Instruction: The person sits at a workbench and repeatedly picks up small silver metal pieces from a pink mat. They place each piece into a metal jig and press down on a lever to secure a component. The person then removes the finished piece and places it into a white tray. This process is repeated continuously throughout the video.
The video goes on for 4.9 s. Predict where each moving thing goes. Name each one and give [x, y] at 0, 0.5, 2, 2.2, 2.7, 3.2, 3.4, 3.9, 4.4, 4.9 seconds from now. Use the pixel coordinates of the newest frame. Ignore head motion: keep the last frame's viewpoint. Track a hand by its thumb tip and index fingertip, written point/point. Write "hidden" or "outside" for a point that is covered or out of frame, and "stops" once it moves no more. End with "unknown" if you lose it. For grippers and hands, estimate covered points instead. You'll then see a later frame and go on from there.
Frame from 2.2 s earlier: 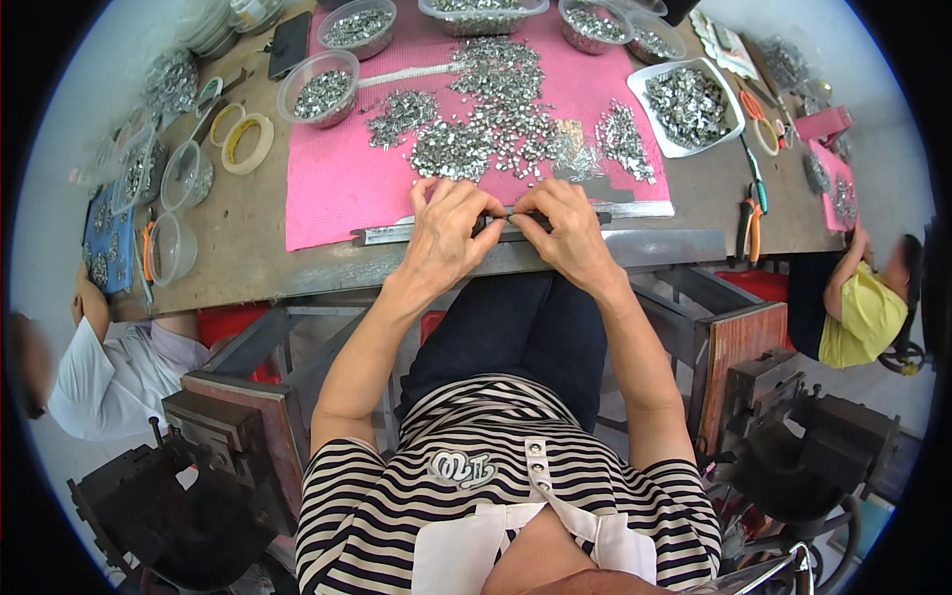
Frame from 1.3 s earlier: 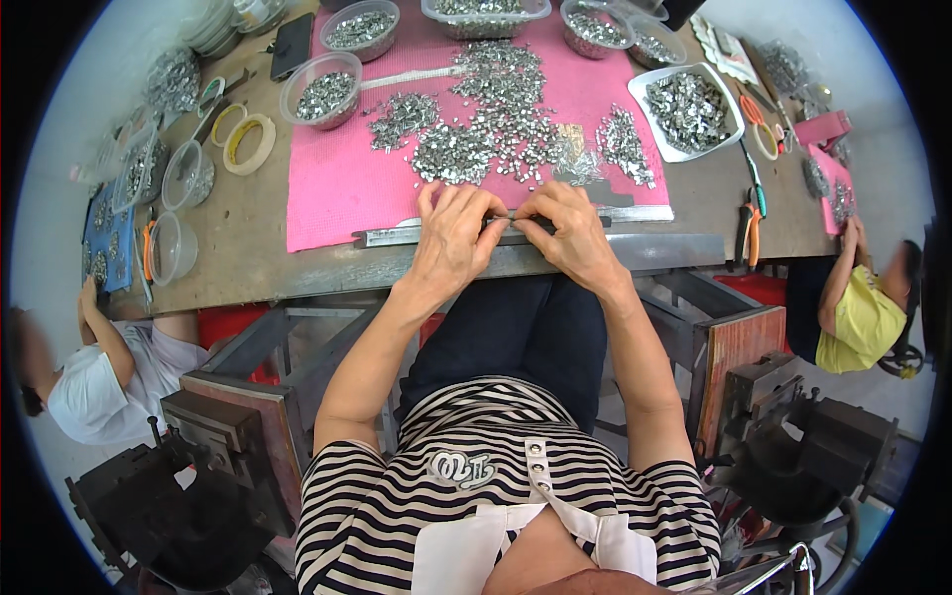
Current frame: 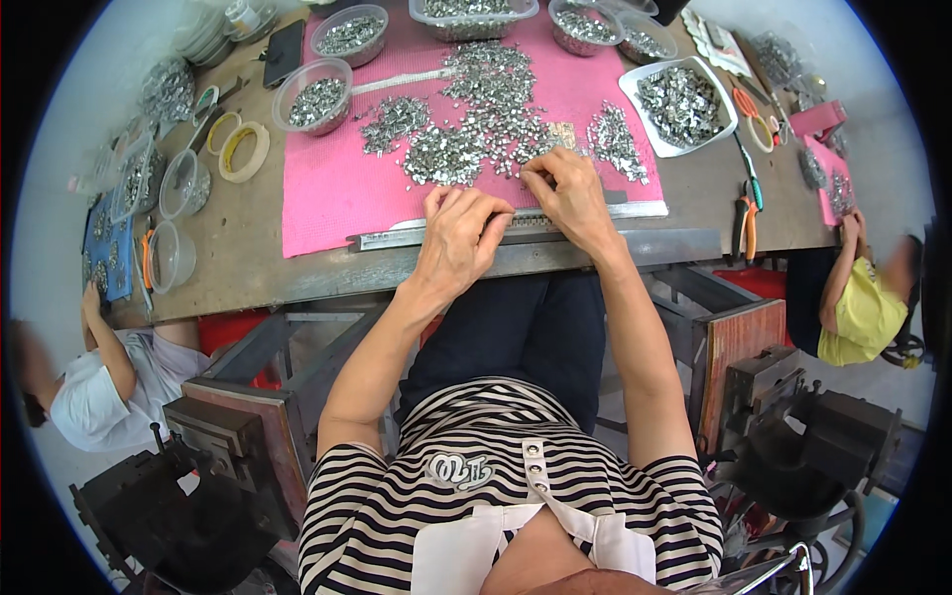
dark metal jig: [524, 226] [533, 231] [548, 231] [546, 242] [545, 236] [529, 233] [529, 233] [529, 233] [529, 233] [537, 231]
left hand: [506, 221]/[504, 214] [437, 239]/[421, 216] [521, 239]/[528, 213] [521, 254]/[528, 236] [527, 255]/[539, 226] [497, 166]/[503, 149] [481, 92]/[483, 82] [502, 110]/[498, 104] [515, 195]/[522, 187] [524, 196]/[519, 190]
right hand: [527, 176]/[527, 172] [587, 207]/[588, 200] [590, 236]/[594, 221] [588, 260]/[588, 251] [545, 86]/[545, 81] [542, 87]/[544, 84] [533, 86]/[535, 83] [588, 155]/[592, 152] [595, 202]/[600, 198] [574, 226]/[578, 219]

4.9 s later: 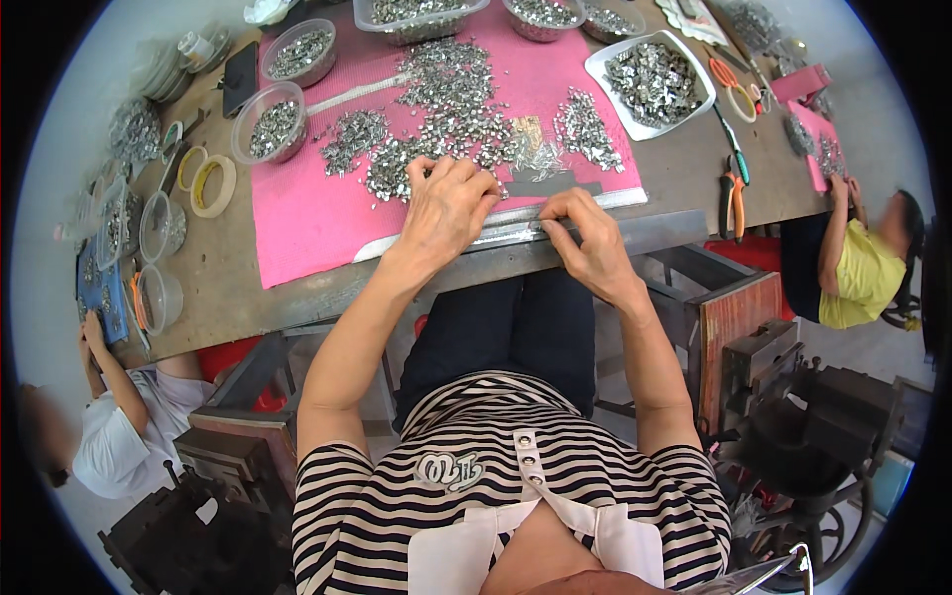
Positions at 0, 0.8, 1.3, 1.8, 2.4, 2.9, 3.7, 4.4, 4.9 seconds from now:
left hand: [494, 197]/[488, 192] [481, 201]/[479, 196] [504, 226]/[502, 220] [521, 230]/[521, 225] [524, 232]/[525, 225] [502, 219]/[506, 207] [487, 200]/[486, 197] [482, 200]/[483, 196] [505, 228]/[506, 222]
right hand: [548, 223]/[551, 216] [540, 228]/[540, 221] [519, 194]/[525, 190] [531, 191]/[535, 190] [533, 191]/[536, 189] [511, 197]/[509, 190] [527, 191]/[529, 186] [527, 230]/[532, 225] [540, 229]/[538, 216]

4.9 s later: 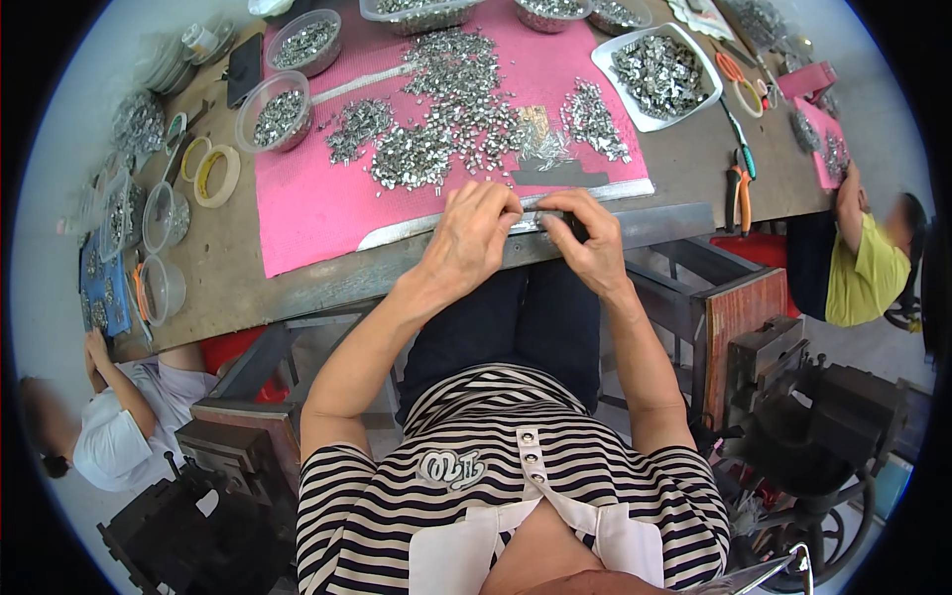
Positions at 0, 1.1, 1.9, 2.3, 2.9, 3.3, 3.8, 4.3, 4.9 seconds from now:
left hand: [511, 217]/[512, 211] [506, 240]/[504, 204] [505, 247]/[512, 218] [498, 245]/[511, 216] [509, 201]/[514, 186] [538, 171]/[532, 160] [523, 166]/[524, 159] [501, 200]/[497, 194] [516, 217]/[515, 212]
right hand: [546, 219]/[544, 205] [516, 190]/[513, 180] [468, 73]/[472, 69] [555, 165]/[543, 150] [585, 174]/[578, 164] [583, 176]/[579, 166] [564, 171]/[571, 170] [542, 221]/[550, 216] [548, 222]/[554, 215]

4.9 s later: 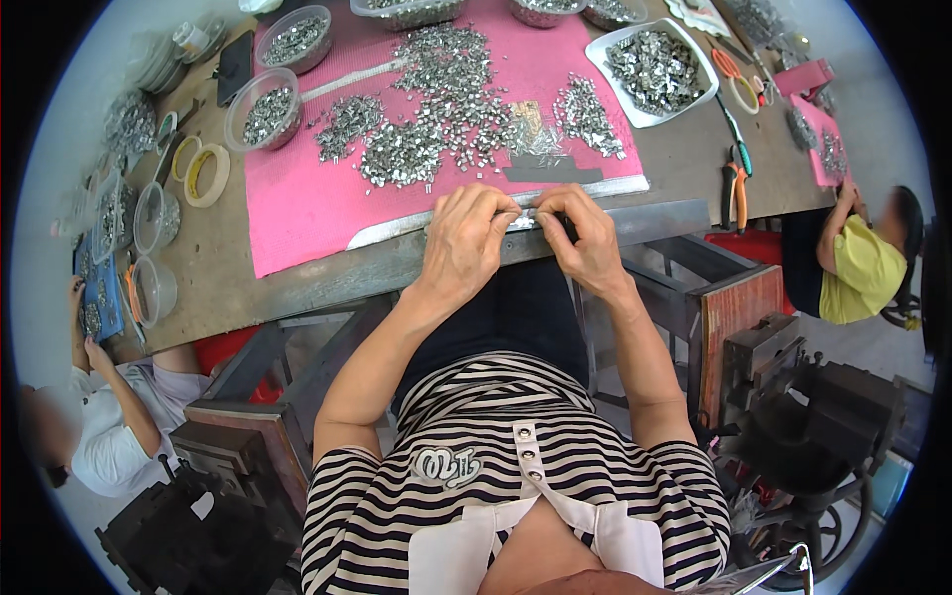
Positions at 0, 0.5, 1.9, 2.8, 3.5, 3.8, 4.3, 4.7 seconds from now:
dark metal jig: [512, 223] [510, 225] [512, 222] [511, 222] [498, 220] [483, 221] stops
left hand: [509, 215]/[507, 209] [514, 216]/[512, 211] [513, 229]/[512, 212] [502, 233]/[503, 203] [479, 216]/[472, 198] [430, 186]/[421, 181] [427, 190]/[423, 186] [425, 195]/[423, 189]
right hand: [541, 219]/[546, 212] [534, 223]/[536, 214] [533, 215]/[538, 210] [547, 224]/[550, 198] [544, 221]/[542, 186] [451, 171]/[449, 161] [444, 168]/[440, 163] [445, 174]/[445, 170]

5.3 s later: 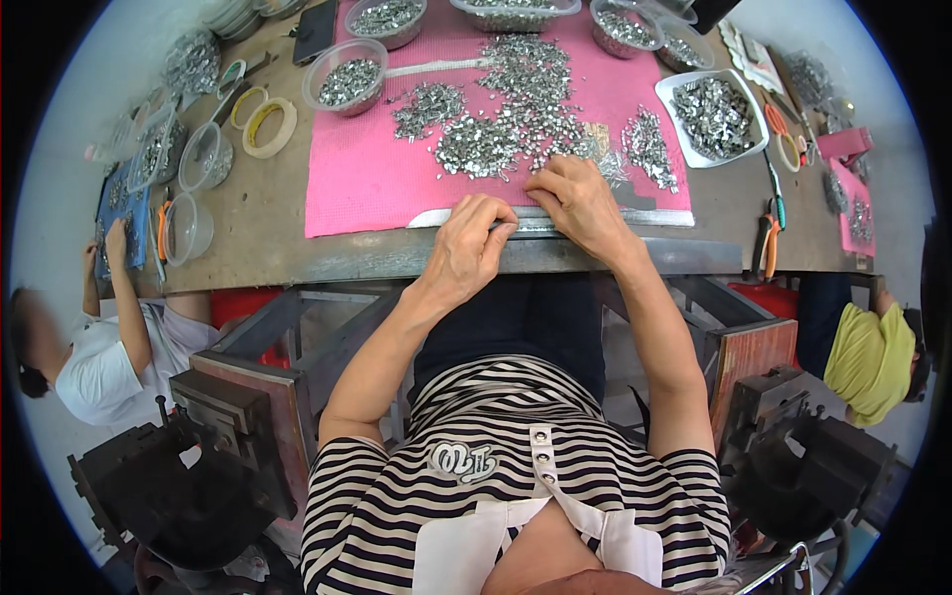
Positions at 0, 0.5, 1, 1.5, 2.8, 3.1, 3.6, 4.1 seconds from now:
left hand: [508, 225]/[507, 218] [506, 226]/[508, 217] [501, 178]/[498, 173] [498, 176]/[496, 169] [493, 179]/[491, 173] [512, 213]/[512, 208] [523, 231]/[524, 224] [497, 180]/[495, 167]
right hand: [532, 192]/[534, 187] [533, 194]/[536, 188] [529, 225]/[535, 221] [527, 230]/[528, 224] [539, 226]/[543, 222] [547, 218]/[549, 211] [539, 195]/[538, 188] [510, 174]/[521, 168]

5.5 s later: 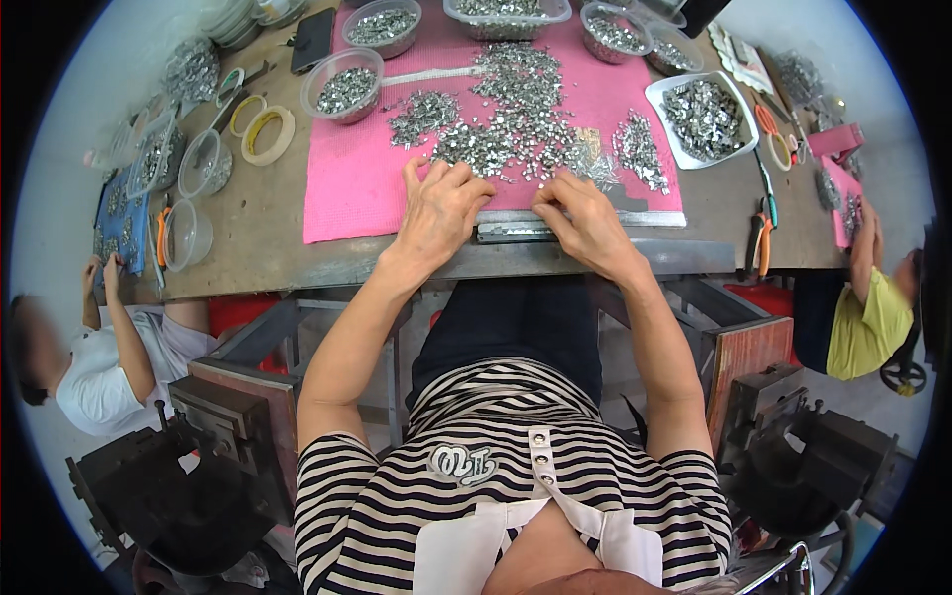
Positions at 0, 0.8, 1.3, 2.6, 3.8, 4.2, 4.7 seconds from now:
left hand: [484, 198]/[483, 193] [526, 227]/[526, 221] [533, 234]/[532, 227] [515, 232]/[505, 219] [399, 130]/[396, 123] [493, 182]/[493, 175] [503, 195]/[501, 189]
right hand: [538, 210]/[542, 206] [554, 211]/[555, 203] [508, 180]/[518, 176] [503, 180]/[514, 175] [561, 230]/[566, 224] [557, 231]/[564, 227] [575, 230]/[576, 222]

